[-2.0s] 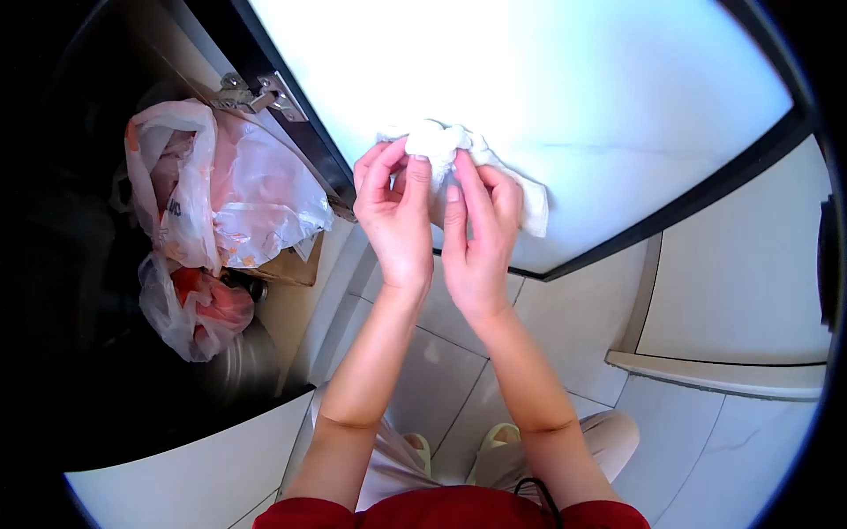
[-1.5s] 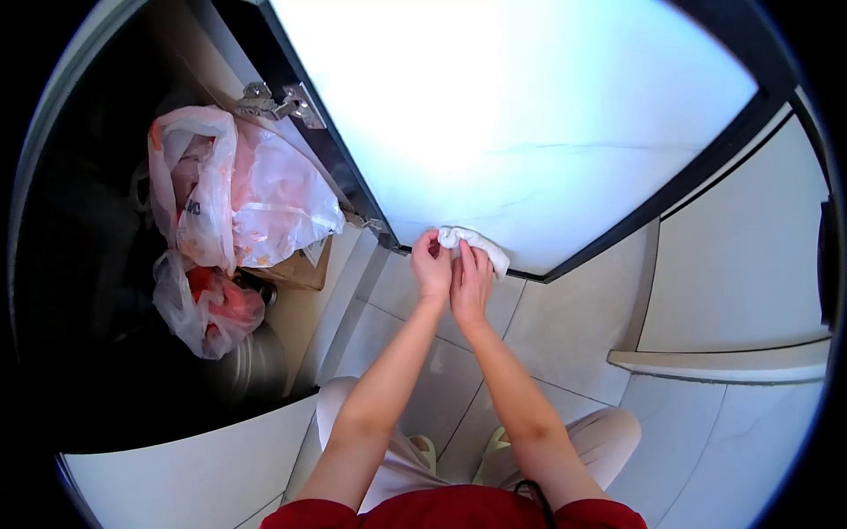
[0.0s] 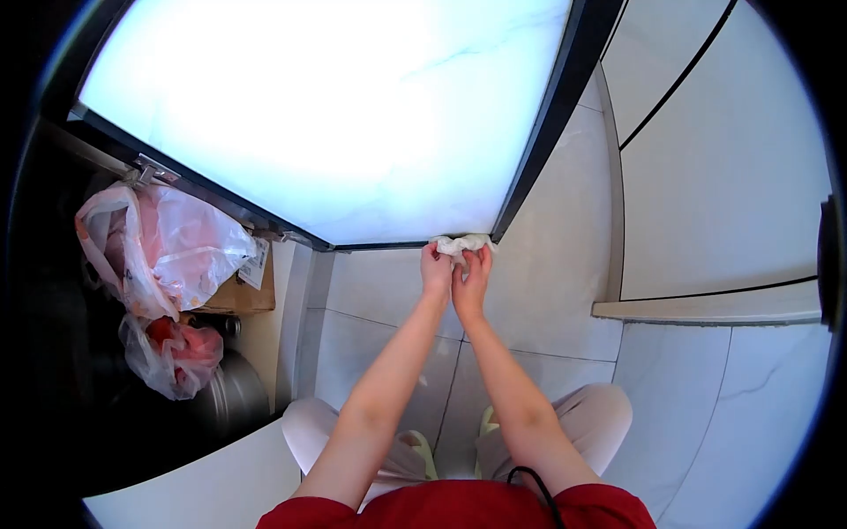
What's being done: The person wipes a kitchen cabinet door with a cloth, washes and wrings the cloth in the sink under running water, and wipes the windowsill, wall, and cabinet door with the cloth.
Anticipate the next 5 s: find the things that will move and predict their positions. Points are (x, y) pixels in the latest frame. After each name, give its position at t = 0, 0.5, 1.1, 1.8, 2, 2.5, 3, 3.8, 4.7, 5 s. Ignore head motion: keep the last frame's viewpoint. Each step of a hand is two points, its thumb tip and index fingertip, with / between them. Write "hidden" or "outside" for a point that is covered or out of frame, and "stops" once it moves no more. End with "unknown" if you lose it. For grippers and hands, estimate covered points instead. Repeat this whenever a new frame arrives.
white cloth: (462, 246) (470, 222) (456, 250) (454, 254) (443, 253) (445, 293) (478, 269) (436, 265) (477, 259) (432, 262)
left hand: (449, 247)/(444, 243) (452, 234)/(455, 223) (436, 264)/(433, 257) (430, 251)/(432, 250) (418, 251)/(427, 248) (418, 279)/(439, 270) (474, 258)/(469, 256) (421, 249)/(419, 252) (465, 249)/(461, 250) (418, 251)/(415, 254)
right hand: (460, 266)/(466, 250) (471, 249)/(472, 233) (451, 268)/(456, 256) (489, 263)/(490, 243) (501, 214)/(522, 203) (480, 231)/(486, 237) (477, 237)/(486, 230) (478, 233)/(485, 233) (473, 231)/(486, 224) (475, 232)/(488, 223)

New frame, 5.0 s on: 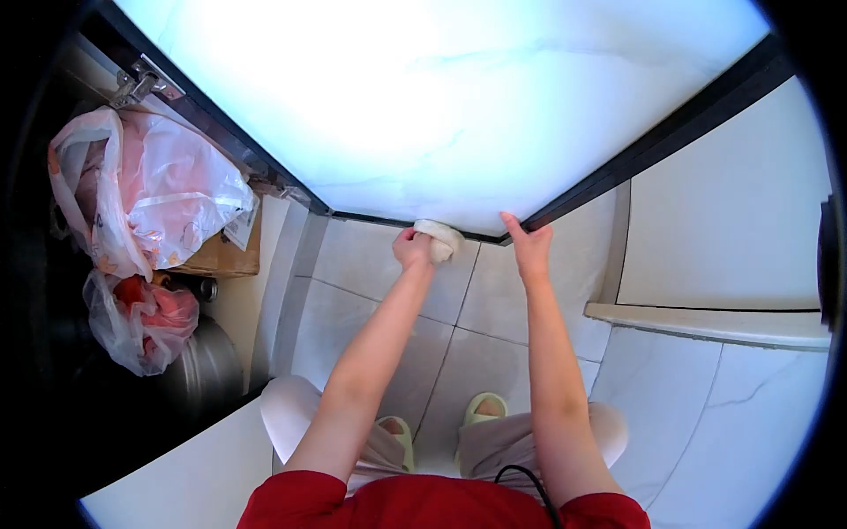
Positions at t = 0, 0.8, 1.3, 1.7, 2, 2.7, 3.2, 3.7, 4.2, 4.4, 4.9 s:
white cloth: (439, 239) (502, 253) (446, 278) (414, 273) (379, 269) (476, 264) (456, 247) (475, 261) (505, 254) (516, 242) (542, 222)
left hand: (426, 226)/(422, 229) (497, 260)/(492, 247) (429, 272)/(440, 255) (424, 271)/(416, 264) (362, 249)/(367, 250) (501, 282)/(489, 251) (450, 272)/(461, 246) (506, 282)/(487, 247) (521, 263)/(509, 242) (533, 253)/(519, 226) (561, 238)/(541, 202)
right hand: (502, 214)/(513, 207) (502, 222)/(509, 221) (501, 222)/(508, 214) (500, 227)/(509, 219) (500, 227)/(508, 219) (501, 227)/(507, 226) (502, 224)/(509, 221) (501, 225)/(508, 223) (506, 220)/(511, 218) (532, 211)/(524, 206) (567, 198)/(523, 189)

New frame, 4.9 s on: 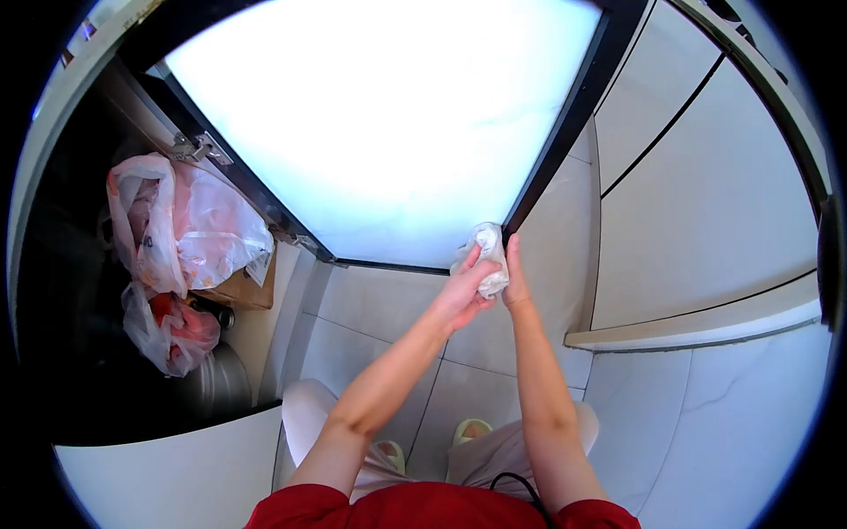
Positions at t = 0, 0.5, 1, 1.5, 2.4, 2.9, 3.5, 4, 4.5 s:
white cloth: (487, 257) (510, 215) (571, 102) (552, 106) (451, 90) (441, 89) (456, 131) (382, 162) (214, 141)
left hand: (499, 266)/(489, 242) (516, 228)/(510, 196) (584, 112)/(569, 82) (552, 145)/(544, 84) (455, 131)/(475, 88) (444, 128)/(462, 86) (453, 171)/(477, 130) (379, 213)/(370, 164) (272, 147)/(259, 129)
right hand: (516, 238)/(484, 235) (531, 205)/(501, 201) (607, 50)/(569, 66) (623, 12)/(593, 42) (623, 7)/(590, 27) (623, 6)/(587, 23) (626, 15)/(586, 30) outside (261, 28)/outside

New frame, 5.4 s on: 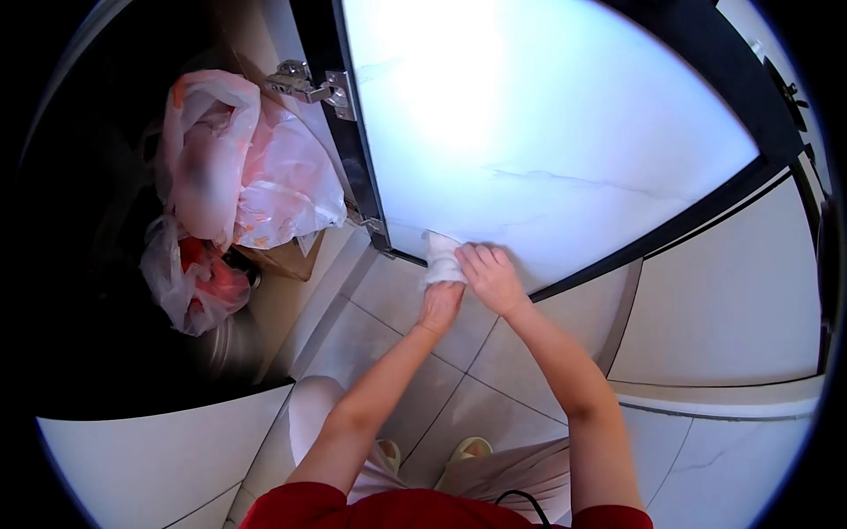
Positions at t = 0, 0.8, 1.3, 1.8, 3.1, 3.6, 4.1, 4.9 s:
white cloth: (445, 262) (438, 240) (440, 233) (449, 226) (440, 215) (439, 216) (424, 188) (400, 226)
left hand: (460, 291)/(462, 283) (431, 228)/(430, 225) (434, 221)/(429, 223) (444, 212)/(438, 215) (449, 204)/(439, 212) (447, 205)/(438, 213) (390, 179)/(384, 181) (379, 242)/(384, 215)
right hand: (470, 272)/(461, 249) (455, 231)/(461, 223) (454, 220)/(458, 224) (466, 212)/(466, 217) (454, 216)/(455, 222) (455, 216)/(456, 221) (444, 203)/(450, 180) (385, 254)/(387, 225)

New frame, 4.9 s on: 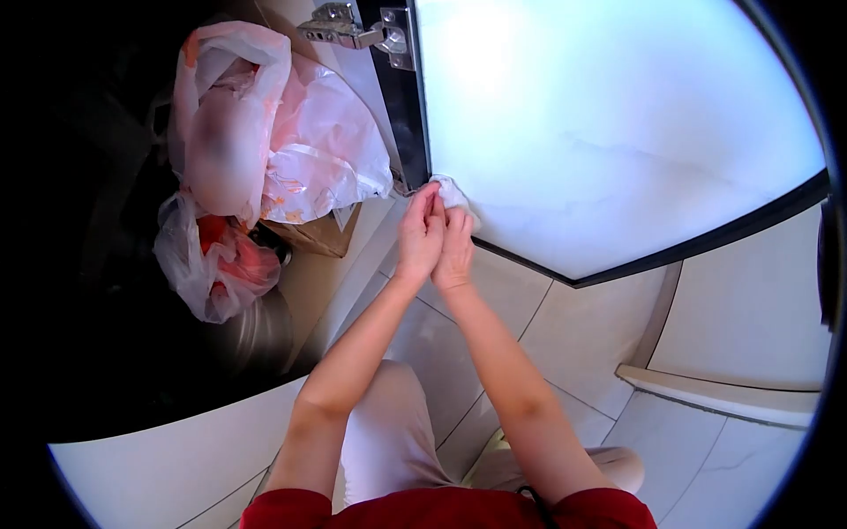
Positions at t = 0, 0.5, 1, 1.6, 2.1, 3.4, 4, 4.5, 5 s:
white cloth: (453, 198) (436, 269) (433, 251) (438, 201) (441, 205) (504, 260) (418, 218) (420, 217) (397, 184)
left hand: (429, 215)/(435, 185) (427, 248)/(430, 235) (425, 243)/(420, 250) (434, 233)/(428, 200) (436, 240)/(429, 209) (504, 284)/(503, 254) (401, 218)/(401, 204) (410, 219)/(409, 208) (390, 201)/(389, 182)
right hand: (434, 229)/(437, 197) (447, 266)/(441, 247) (464, 241)/(457, 240) (438, 211)/(441, 194) (439, 219)/(440, 205) (515, 270)/(515, 257) (439, 225)/(431, 217) (419, 227)/(418, 217) (387, 203)/(391, 188)

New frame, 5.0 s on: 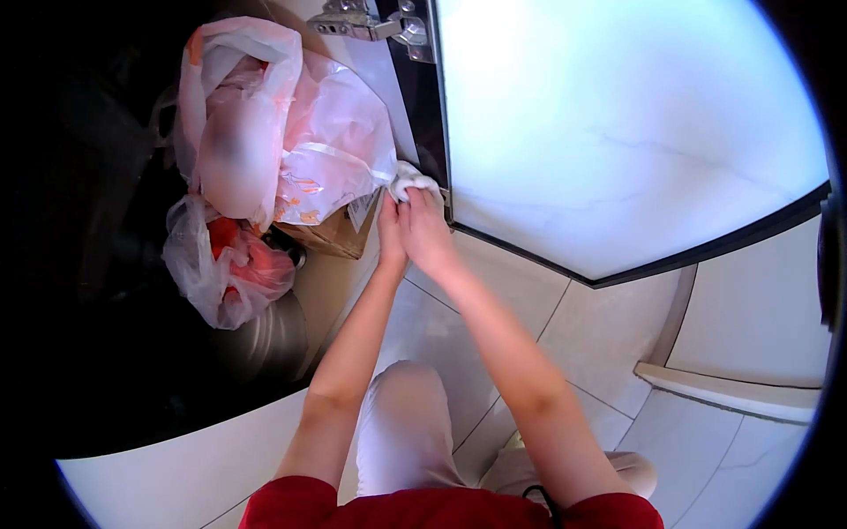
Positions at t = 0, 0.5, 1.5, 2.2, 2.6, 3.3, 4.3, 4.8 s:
white cloth: (414, 183) (468, 248) (358, 8) (505, 139) (341, 52) (386, 67) (334, 61) (371, 74)
left hand: (407, 201)/(406, 181) (459, 260)/(461, 246) (350, 12)/(330, 3) (486, 117)/(466, 100) (336, 3)/(321, 10) (338, 21)/outside (291, 20)/outside (335, 44)/(357, 3)
right hand: (405, 203)/(408, 187) (459, 262)/(462, 257) unknown

